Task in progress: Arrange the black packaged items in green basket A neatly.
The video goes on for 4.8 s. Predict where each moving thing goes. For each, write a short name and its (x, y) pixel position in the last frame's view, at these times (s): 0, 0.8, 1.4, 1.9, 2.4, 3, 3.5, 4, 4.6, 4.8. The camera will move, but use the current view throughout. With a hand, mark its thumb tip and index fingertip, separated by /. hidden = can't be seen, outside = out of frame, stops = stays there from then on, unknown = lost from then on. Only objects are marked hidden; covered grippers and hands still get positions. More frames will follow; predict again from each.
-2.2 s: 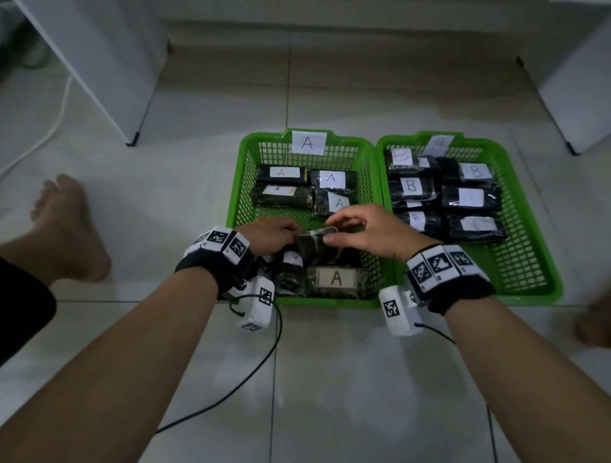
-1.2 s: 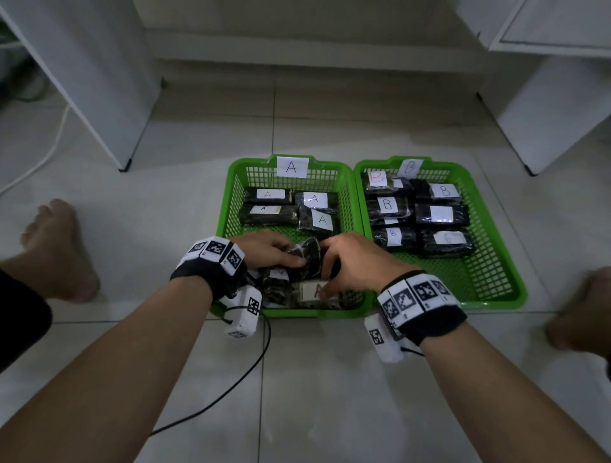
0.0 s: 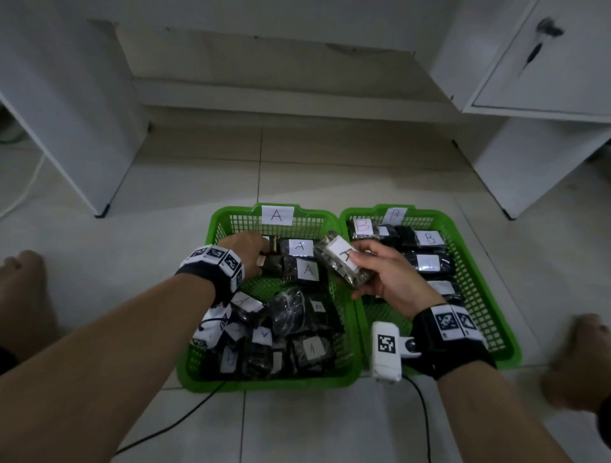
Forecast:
black packet labelled B: (287, 310) (287, 310) (287, 310) (287, 310) (287, 310) (287, 310) (300, 283) (337, 266) (295, 303) (296, 293)
olive-brown packet labelled A: (344, 258) (355, 234) (290, 236) (282, 238) (298, 236) stops
black packet with torn A label: (247, 305) (247, 305) (247, 305) (247, 305) (247, 305) (247, 305) (249, 312) (264, 276) (257, 288) (256, 289)
left hand: (259, 273)/(264, 255) (293, 265)/(271, 239) (288, 272)/(257, 229) (286, 275)/(257, 233) (271, 268)/(258, 233) (256, 278)/(260, 273) (243, 324)/(254, 304) (249, 291)/(256, 271) (238, 307)/(249, 271) (240, 304)/(249, 276)
right hand: (349, 258)/(344, 254) (359, 226)/(339, 233) (302, 245)/(300, 234) (300, 239)/(296, 234) (298, 280)/(297, 259) (303, 310)/(288, 277) (298, 296)/(302, 285) (322, 247)/(321, 258) (290, 332)/(292, 301) (293, 337)/(295, 309)

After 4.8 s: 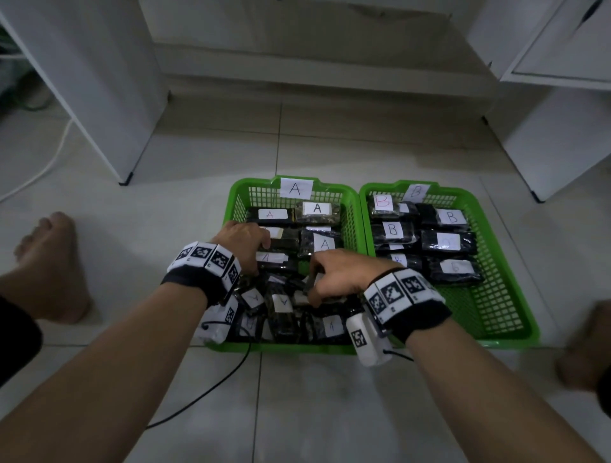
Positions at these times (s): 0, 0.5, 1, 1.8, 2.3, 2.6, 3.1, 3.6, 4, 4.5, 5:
black packet labelled B: (314, 264) (319, 240) (320, 229) (325, 229) (335, 221) (337, 222) (338, 225) (342, 225) (343, 224) (320, 225) (334, 216)
long dark packet with yellow-edged A label: (278, 235) (278, 235) (278, 235) (278, 235) (278, 235) (278, 235) (278, 235) (284, 234) (287, 235) (291, 211) (310, 195)
black packet with torn A label: (274, 260) (278, 255) (276, 257) (278, 267) (275, 205) (279, 209) (285, 211) (279, 209) (279, 209) hidden hidden
left hand: (258, 272)/(267, 247) (260, 260)/(258, 248) (250, 259)/(259, 252) (261, 278)/(269, 259) (266, 226)/(270, 197) (268, 226)/(263, 205) (266, 225)/(274, 216) (268, 246)/(275, 230) (276, 251)/(280, 233) (285, 231)/(279, 213) (315, 226)/(310, 203)
right hand: (310, 305)/(312, 279) (317, 240)/(317, 226) (330, 236)/(329, 216) (337, 235)/(339, 216) (346, 228)/(349, 211) (349, 229)/(352, 212) (350, 231)/(350, 219) (357, 231)/(353, 229) (359, 230)/(352, 228) (330, 230)/(325, 227) (328, 195)/(330, 198)

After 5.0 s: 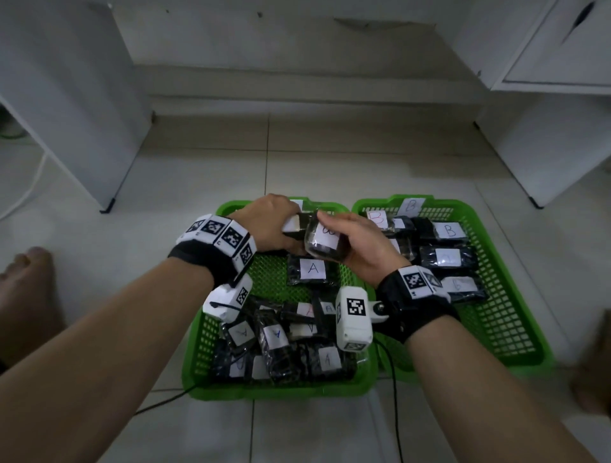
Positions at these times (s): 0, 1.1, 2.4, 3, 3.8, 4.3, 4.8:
black packet labelled B: (326, 239) (356, 246) (352, 248) (350, 248) (345, 249) (323, 256) (248, 291)
long dark packet with yellow-edged A label: (294, 225) (312, 222) (267, 234) (269, 229) (269, 237) (261, 243) (248, 255)
left hand: (306, 251)/(299, 226) (248, 271)/(265, 248) (245, 238)/(258, 222) (242, 226)/(247, 214) (241, 239)/(247, 224) (294, 248)/(291, 229) (256, 273)/(260, 263)
right hand: (317, 218)/(320, 220) (347, 229)/(345, 225) (347, 229)/(344, 234) (349, 228)/(343, 237) (346, 247)/(342, 235) (327, 249)/(331, 232) (267, 338)/(296, 335)

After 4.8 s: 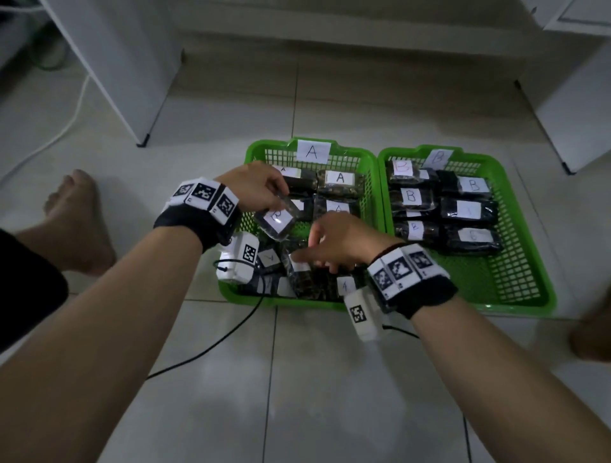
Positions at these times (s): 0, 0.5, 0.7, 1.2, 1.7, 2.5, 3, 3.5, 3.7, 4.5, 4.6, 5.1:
black packet labelled B: (278, 220) (290, 262) (294, 273) stops
long glossy black packet labelled A: (299, 266) (335, 231) (346, 209) (310, 202) (285, 217) (288, 225) stops
flat black packet with small A label: (349, 242) (349, 242) (349, 242) (349, 242) (340, 244) (326, 247) (334, 235) (344, 191) (337, 186) (331, 166) (335, 163) (308, 189)
left hand: (285, 205)/(289, 197) (289, 242)/(294, 240) (294, 262)/(297, 254) (294, 216)/(308, 189) (268, 216)/(272, 206) (265, 224)/(271, 211) (279, 228)/(273, 217) (342, 167)/(332, 199) (335, 171)/(333, 189) (315, 163)/(305, 157) (321, 163)/(312, 161) (276, 225)/(277, 233)
right hand: (293, 260)/(319, 262) (337, 232)/(342, 219) (350, 222)/(351, 201) (318, 222)/(327, 193) (327, 248)/(335, 244) (327, 263)/(329, 247) (349, 254)/(335, 222) (338, 201)/(341, 168) (345, 205)/(333, 167) (340, 190)/(352, 165) (332, 197)/(346, 160) (322, 213)/(323, 187)

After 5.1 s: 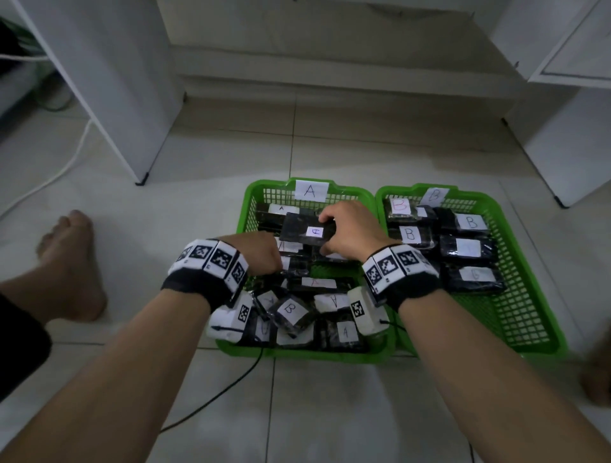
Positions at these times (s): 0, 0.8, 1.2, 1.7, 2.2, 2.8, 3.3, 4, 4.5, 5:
flat black packet with small A label: (307, 230) (290, 244) (284, 241) hidden hidden hidden hidden hidden hidden hidden
black packet with red A label: (319, 284) (319, 284) (318, 292) (326, 261) (295, 232) (296, 246) stops
small packet with full white A label: (331, 302) (331, 302) (331, 302) (331, 302) (331, 302) (337, 306) (335, 256) (358, 223) (364, 223) (364, 221)
left hand: (275, 266)/(276, 274) (276, 261)/(283, 269) (302, 275)/(308, 272) (296, 249)/(295, 245) (283, 240)/(290, 222) (289, 246)/(291, 236) (330, 277)/(326, 267) (302, 247)/(306, 233) (327, 297)/(349, 289) (335, 294)/(346, 284)
right hand: (322, 254)/(323, 226) (313, 255)/(311, 245) (324, 305)/(324, 275) (327, 281)/(330, 252) (313, 255)/(314, 228) (337, 319)/(333, 298) (343, 262)/(351, 238) (368, 246)/(367, 219) (368, 249)/(373, 226) (365, 246)/(374, 227)

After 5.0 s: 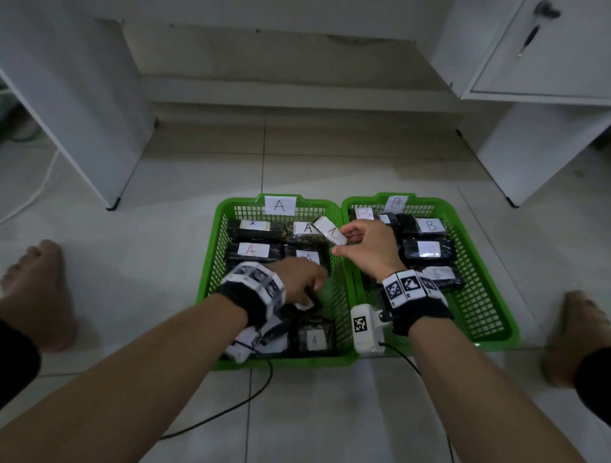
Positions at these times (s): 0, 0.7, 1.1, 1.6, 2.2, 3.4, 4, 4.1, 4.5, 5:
black packet labelled B: (266, 323) (266, 323) (266, 323) (266, 323) (266, 323) (266, 323) (266, 323) (266, 323) (284, 339) hidden
small packet with full white A label: (329, 231) (301, 250) (299, 249) (301, 251) stops
small black packet labelled A: (305, 302) (250, 244) (247, 245) (281, 269) (300, 286) (262, 271) (255, 278) (254, 278) (260, 280) (260, 280)
left hand: (305, 302)/(315, 291) (248, 256)/(251, 238) (243, 261)/(250, 240) (271, 280)/(280, 262) (245, 284)/(259, 282) (228, 253)/(241, 253) (237, 278)/(234, 266) (237, 282)/(237, 268) (234, 317)/(242, 303) (231, 313)/(232, 309)
right hand: (331, 254)/(338, 235) (318, 248)/(314, 245) (300, 261)/(301, 247) (295, 289)/(290, 259) (310, 283)/(313, 281) (276, 265)/(277, 261) (265, 285)/(266, 282) (263, 292)/(265, 291) (263, 355)/(275, 331) (297, 319)/(300, 308)

